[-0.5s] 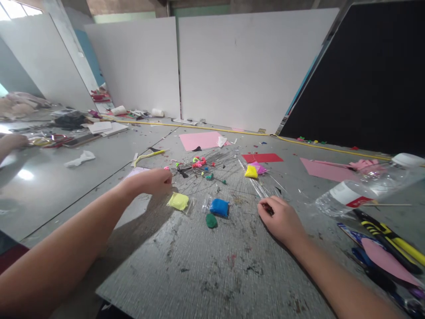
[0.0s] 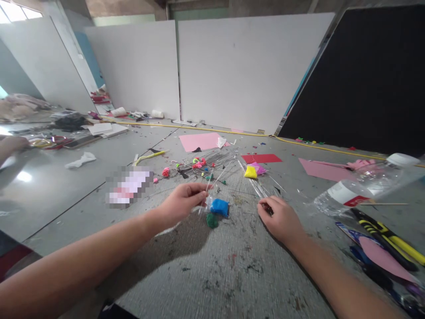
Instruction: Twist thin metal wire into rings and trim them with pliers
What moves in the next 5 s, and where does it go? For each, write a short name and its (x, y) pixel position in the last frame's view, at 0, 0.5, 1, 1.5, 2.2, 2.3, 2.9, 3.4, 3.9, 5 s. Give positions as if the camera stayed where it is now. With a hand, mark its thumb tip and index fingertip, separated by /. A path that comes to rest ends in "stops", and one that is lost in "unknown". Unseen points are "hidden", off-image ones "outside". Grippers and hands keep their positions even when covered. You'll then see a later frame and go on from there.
small bundle of thin metal wires: (209, 184) (233, 218) (231, 229) (237, 229) (243, 230) (242, 229) (240, 229) (240, 230) (240, 230) (235, 226)
left hand: (209, 194)/(214, 190) (231, 224)/(237, 229) (231, 235)/(234, 242) (235, 239)/(239, 241) (223, 227)/(224, 230) (199, 196)/(199, 197) (169, 190)/(165, 195) (195, 183)/(188, 186) (181, 191)/(178, 198) (231, 228)/(232, 231)
right hand: (261, 204)/(261, 209) (238, 222)/(233, 225) (234, 233)/(229, 233) (242, 226)/(239, 208) (239, 235)/(236, 236) (239, 235)/(236, 235) (240, 232)/(238, 227) (238, 235)/(236, 230) (239, 235)/(236, 230) (238, 231)/(234, 237)

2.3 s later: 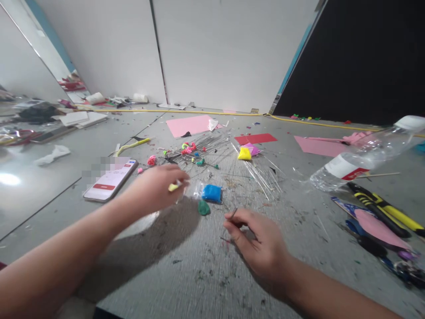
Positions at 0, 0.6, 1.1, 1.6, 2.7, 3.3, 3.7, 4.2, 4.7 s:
pale yellow-green clay packet: (173, 187) (173, 187) (173, 187) (167, 196) (168, 200) stops
small bundle of thin metal wires: (232, 217) (230, 217) (230, 218) (230, 218) (225, 214) (228, 220) (235, 230) (233, 223) (232, 227)
left hand: (184, 185)/(185, 187) (153, 182)/(148, 188) (183, 172)/(176, 176) (167, 182)/(164, 190) (221, 217)/(222, 220) (228, 223)/(230, 226) (231, 232)/(231, 238) (234, 237)/(237, 243) (196, 176)/(181, 185)
right hand: (229, 224)/(226, 224) (230, 221)/(227, 216) (228, 224)/(225, 218) (229, 224)/(225, 219) (228, 220)/(224, 226) (230, 229)/(227, 239) (245, 231)/(243, 220) (238, 229)/(234, 216) (233, 232)/(229, 226)

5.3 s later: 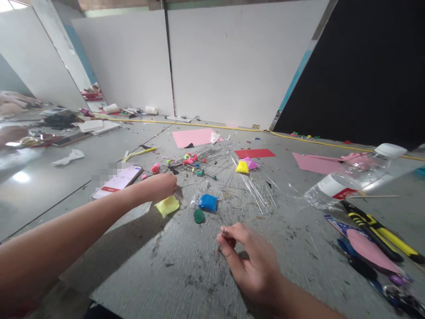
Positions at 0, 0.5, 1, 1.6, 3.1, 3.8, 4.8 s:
small bundle of thin metal wires: (222, 234) (228, 228) (226, 235) (223, 231) (219, 224) (218, 230) (208, 201)
left hand: (172, 189)/(169, 196) (202, 197)/(205, 195) (221, 240)/(227, 241) (219, 242)/(222, 243) (216, 225)/(219, 230) (221, 234)/(227, 235) (211, 209)/(213, 212)
right hand: (224, 241)/(219, 234) (228, 230)/(228, 223) (233, 238)/(230, 233) (228, 234)/(226, 230) (220, 233)/(217, 228) (219, 234)/(211, 238) (225, 288)/(217, 247)

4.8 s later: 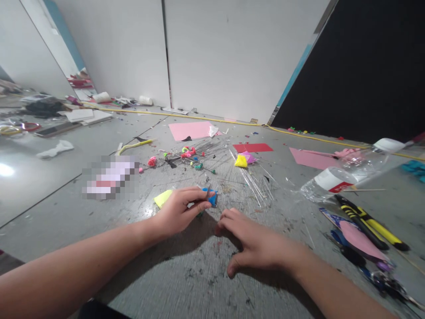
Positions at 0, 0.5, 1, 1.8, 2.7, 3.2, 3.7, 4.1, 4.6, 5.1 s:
small bundle of thin metal wires: (208, 195) (214, 203) (211, 205) (208, 195) (211, 213) (211, 215) (221, 220) (218, 219) (215, 219) (215, 210)
left hand: (210, 202)/(213, 205) (214, 211)/(214, 212) (215, 216)/(215, 218) (212, 206)/(209, 209) (213, 222)/(213, 227) (213, 224)/(216, 230) (213, 235)/(223, 238) (216, 237)/(218, 244) (215, 231)/(218, 239) (216, 226)/(217, 234)
right hand: (224, 280)/(216, 240) (223, 270)/(219, 236) (223, 263)/(224, 238) (230, 267)/(222, 235) (229, 283)/(224, 231) (224, 227)/(225, 209) (225, 225)/(219, 207) (224, 233)/(219, 209) (236, 183)/(238, 186) (233, 194)/(238, 193)

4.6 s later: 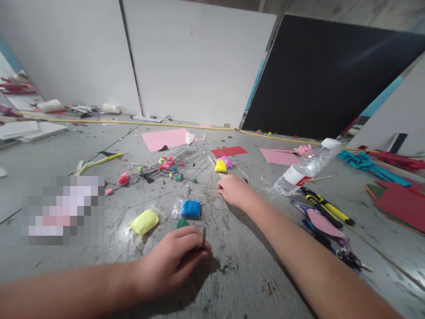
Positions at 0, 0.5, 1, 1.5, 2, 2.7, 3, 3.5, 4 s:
small bundle of thin metal wires: (204, 237) (202, 227) (203, 225) (195, 224) (195, 224) (202, 236) (205, 238) stops
left hand: (205, 252)/(209, 261) (205, 246)/(207, 255) (204, 241)/(205, 251) (201, 234)/(203, 241) (197, 233)/(202, 243) (202, 248)/(206, 255) (204, 246)/(206, 255) (205, 251)/(206, 259) (202, 250)/(204, 253)
right hand: (220, 191)/(222, 194) (218, 203)/(223, 201) (211, 224)/(212, 232) (203, 231)/(201, 235) (199, 239)/(204, 225) (204, 241)/(200, 229) (210, 238)/(207, 218) (211, 237)/(207, 220) (208, 242)/(203, 227)

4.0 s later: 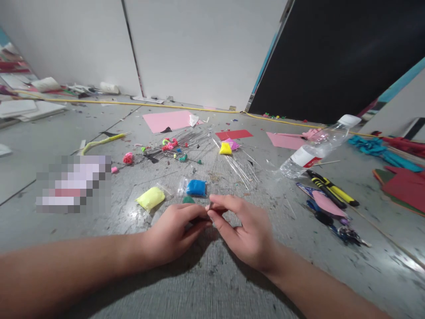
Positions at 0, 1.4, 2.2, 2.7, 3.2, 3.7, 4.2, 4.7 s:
small bundle of thin metal wires: (210, 211) (206, 221) (210, 219) (212, 220) (210, 223) (212, 221) (211, 220) (211, 216)
left hand: (206, 223)/(208, 225) (207, 227)/(212, 229) (209, 227)/(211, 231) (209, 229)/(212, 232) (209, 231)/(212, 233) (208, 231)/(214, 232) (208, 229)/(213, 232) (209, 227)/(211, 232)
right hand: (213, 213)/(208, 197) (173, 176)/(174, 176) (172, 186)/(168, 181) (168, 178)/(150, 173) (171, 181)/(132, 176) (170, 181)/(133, 180) (170, 180)/(136, 180) (165, 178)/(134, 170)

